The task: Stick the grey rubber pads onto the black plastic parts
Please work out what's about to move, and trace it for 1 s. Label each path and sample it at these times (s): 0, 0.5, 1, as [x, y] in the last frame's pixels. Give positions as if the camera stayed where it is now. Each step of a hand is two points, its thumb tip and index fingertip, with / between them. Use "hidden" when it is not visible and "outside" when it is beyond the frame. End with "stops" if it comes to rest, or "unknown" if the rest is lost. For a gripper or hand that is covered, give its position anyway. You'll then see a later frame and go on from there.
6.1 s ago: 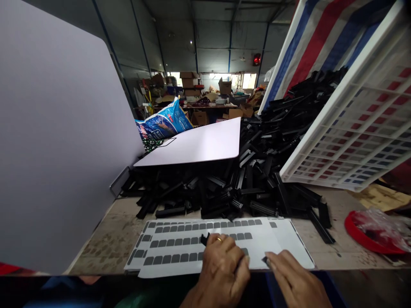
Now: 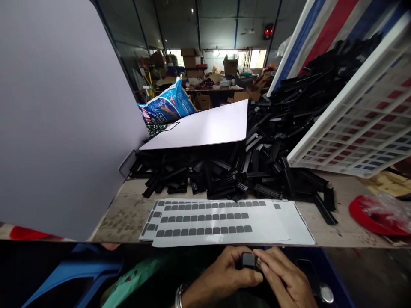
black plastic part: [249, 261] [251, 263] [203, 233]
small metal blade tool: [259, 263] [267, 253] [273, 246]
left hand: [263, 281]/[261, 275] [268, 285]/[267, 275] [241, 241]/[242, 255]

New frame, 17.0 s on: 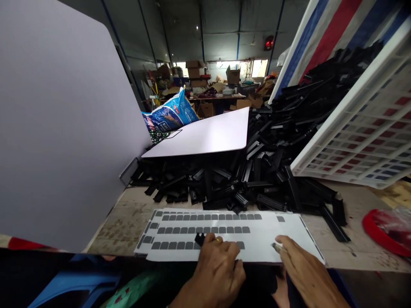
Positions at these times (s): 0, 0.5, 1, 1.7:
black plastic part: [200, 239] [214, 232] stops
left hand: [236, 259]/[239, 265] [246, 254]/[249, 240] stops
right hand: [286, 252]/[273, 243] [258, 230]/[254, 234] [257, 227]/[255, 233] [255, 230]/[254, 236]

